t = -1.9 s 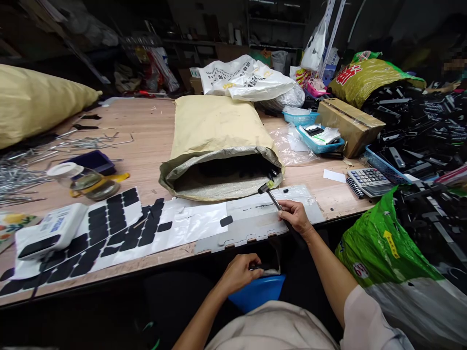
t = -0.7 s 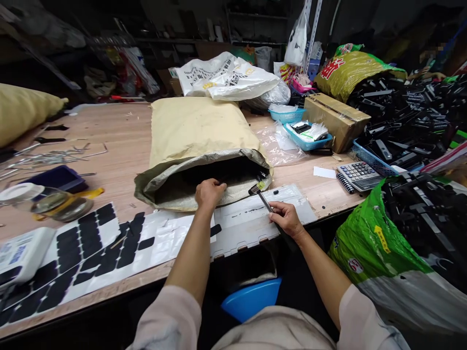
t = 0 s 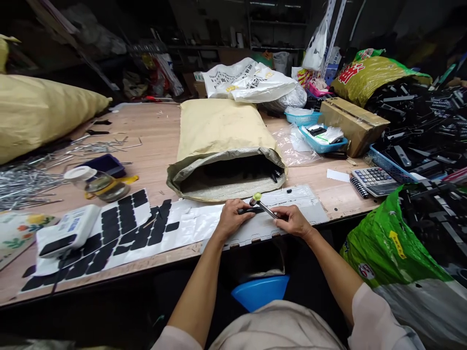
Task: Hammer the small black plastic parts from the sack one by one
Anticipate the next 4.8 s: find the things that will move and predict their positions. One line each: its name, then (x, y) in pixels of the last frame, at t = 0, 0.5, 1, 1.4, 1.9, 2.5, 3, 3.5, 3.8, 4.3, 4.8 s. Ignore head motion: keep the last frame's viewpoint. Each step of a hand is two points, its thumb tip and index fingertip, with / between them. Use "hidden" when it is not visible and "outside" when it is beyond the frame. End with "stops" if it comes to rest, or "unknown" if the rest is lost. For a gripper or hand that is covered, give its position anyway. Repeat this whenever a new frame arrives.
small hammer with yellow tip: (274, 216) (276, 215) (284, 209) (285, 209) (284, 210) (285, 208) (283, 212) (273, 220) (279, 216) (287, 209) (287, 209)
small black plastic part: (250, 210) (252, 209) (253, 209) (273, 263) hidden hidden hidden hidden hidden hidden hidden
small black plastic part: hidden hidden hidden hidden hidden hidden (256, 209) (254, 209) (254, 210) (255, 209) (269, 268)
left hand: (253, 213)/(252, 209) (254, 213)/(253, 209) (254, 211)/(252, 208) (271, 264)/(270, 261) (274, 268)/(275, 264) (250, 175)/(246, 179) (255, 212)/(254, 209) (255, 213)/(252, 213) (255, 214)/(254, 210) (256, 213)/(254, 210) (269, 272)/(267, 269)
right hand: (276, 221)/(266, 213) (277, 221)/(267, 213) (283, 214)/(278, 206) (284, 214)/(279, 205) (283, 216)/(278, 207) (283, 212)/(279, 203) (282, 217)/(275, 208) (275, 224)/(266, 218) (280, 222)/(271, 213) (286, 214)/(281, 205) (287, 214)/(282, 205)

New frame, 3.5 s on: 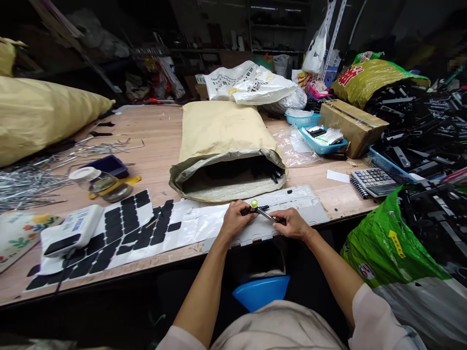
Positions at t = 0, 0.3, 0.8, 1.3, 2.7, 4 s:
small hammer with yellow tip: (274, 220) (279, 216) (287, 209) (287, 209) (289, 207) (281, 216)
small black plastic part: (255, 209) (255, 210) (256, 210) (270, 268) hidden hidden
small black plastic part: hidden hidden hidden hidden (241, 184) (256, 210)
left hand: (256, 214)/(252, 213) (256, 214)/(254, 210) (256, 213)/(255, 210) (269, 272)/(268, 269) (245, 186)/(243, 185) (258, 213)/(255, 211)
right hand: (275, 224)/(266, 218) (280, 221)/(271, 213) (286, 214)/(281, 206) (287, 214)/(282, 205) (286, 212)/(281, 203) (282, 221)/(273, 214)

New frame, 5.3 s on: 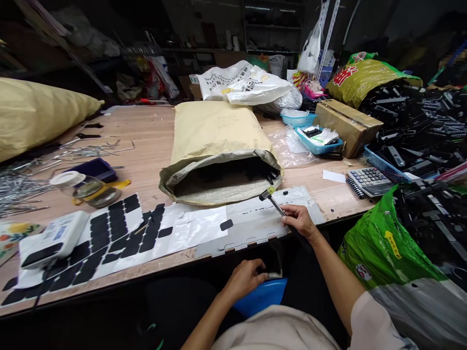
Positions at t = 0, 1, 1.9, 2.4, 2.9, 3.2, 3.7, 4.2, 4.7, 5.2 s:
small hammer with yellow tip: (282, 213) (283, 212) (268, 222) (277, 217) (284, 208) (282, 209) (282, 211) (283, 209) (284, 207) (281, 213)
small black plastic part: hidden (229, 185) (247, 212) (248, 214) (248, 212) (245, 213) hidden hidden hidden hidden
left hand: (267, 276)/(265, 275) (233, 189)/(233, 186) (252, 216)/(248, 215) (252, 215)/(250, 212) (252, 215)/(250, 213) (249, 219)/(248, 215) (264, 266)/(263, 267) (263, 197)/(263, 199) (251, 179)/(248, 181) (250, 216)/(249, 211)
right hand: (282, 219)/(275, 209) (281, 217)/(276, 208) (270, 227)/(261, 220) (276, 223)/(268, 215) (284, 213)/(278, 205) (282, 214)/(277, 206) (280, 216)/(275, 207) (281, 213)/(277, 205) (282, 211)/(277, 203) (280, 217)/(273, 208)

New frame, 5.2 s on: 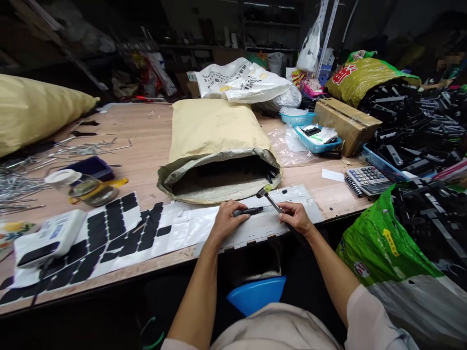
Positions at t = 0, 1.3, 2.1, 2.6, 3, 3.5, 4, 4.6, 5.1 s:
small hammer with yellow tip: (280, 211) (273, 218) (283, 207) (282, 208) (281, 209) (282, 205) (283, 204) (270, 218) (274, 215)
small black plastic part: (250, 211) (247, 211) (275, 269) hidden hidden hidden hidden hidden hidden
small black plastic part: hidden hidden hidden hidden hidden (251, 167) (249, 187) (248, 210) (251, 211)
left hand: (249, 215)/(248, 210) (249, 214)/(248, 210) (269, 272)/(270, 267) (258, 263)/(259, 257) (270, 261)/(272, 261) (256, 169)/(255, 170) (252, 190)/(248, 188) (251, 215)/(249, 211) (251, 215)/(250, 210)
right hand: (279, 216)/(272, 207) (275, 223)/(267, 216) (282, 211)/(277, 203) (281, 213)/(275, 205) (281, 213)/(276, 205) (280, 209)/(275, 201) (281, 208)/(277, 200) (272, 224)/(262, 216) (276, 222)/(268, 214)

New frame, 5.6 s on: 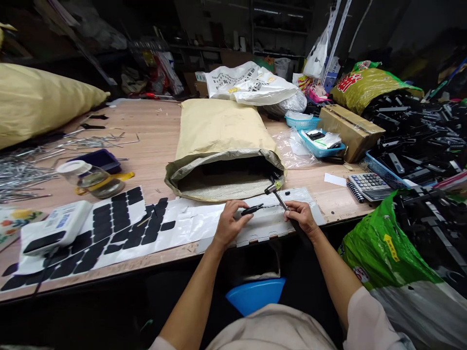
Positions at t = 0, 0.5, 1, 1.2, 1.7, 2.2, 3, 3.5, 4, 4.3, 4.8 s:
small hammer with yellow tip: (285, 207) (285, 208) (294, 204) (293, 203) (293, 203) (278, 212) (279, 214) (289, 205) (287, 206) (292, 203) (293, 202)
small black plastic part: hidden hidden hidden hidden (264, 184) (252, 208) (252, 209) (247, 205) hidden hidden hidden
left hand: (251, 217)/(250, 213) (259, 263)/(259, 263) (271, 201)/(272, 205) (269, 178)/(269, 181) (265, 191)/(262, 188) (257, 212)/(256, 207) (257, 212)/(254, 210) (252, 210)/(249, 208) (258, 267)/(255, 270) (278, 250)/(274, 256) (274, 181)/(269, 184)
right hand: (285, 213)/(280, 205) (285, 214)/(279, 206) (293, 203)/(289, 196) (291, 204)/(288, 196) (291, 204)/(287, 197) (279, 220)/(272, 211) (280, 220)/(272, 212) (288, 209)/(282, 202) (287, 211)/(282, 203) (291, 206)/(286, 199) (291, 204)/(286, 197)

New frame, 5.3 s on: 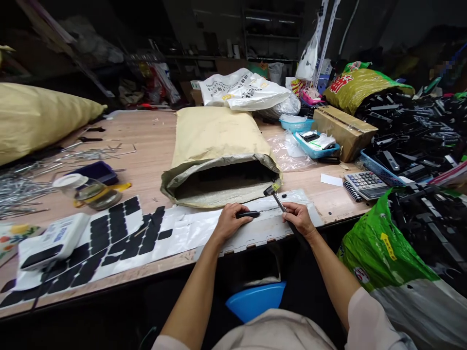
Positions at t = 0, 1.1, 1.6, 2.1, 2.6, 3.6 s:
small hammer with yellow tip: (283, 210) (275, 218) (281, 210) (281, 212) (281, 211) (278, 216)
small black plastic part: (248, 214) (248, 214) (252, 230) hidden hidden hidden
left hand: (252, 217)/(249, 213) (253, 217)/(249, 215) (256, 236)/(256, 232) (263, 277)/(263, 267) (236, 178)/(231, 183) (256, 218)/(254, 214)
right hand: (283, 214)/(278, 206) (277, 223)/(270, 216) (281, 216)/(276, 208) (281, 217)/(275, 210) (280, 216)/(275, 208) (278, 222)/(270, 213)

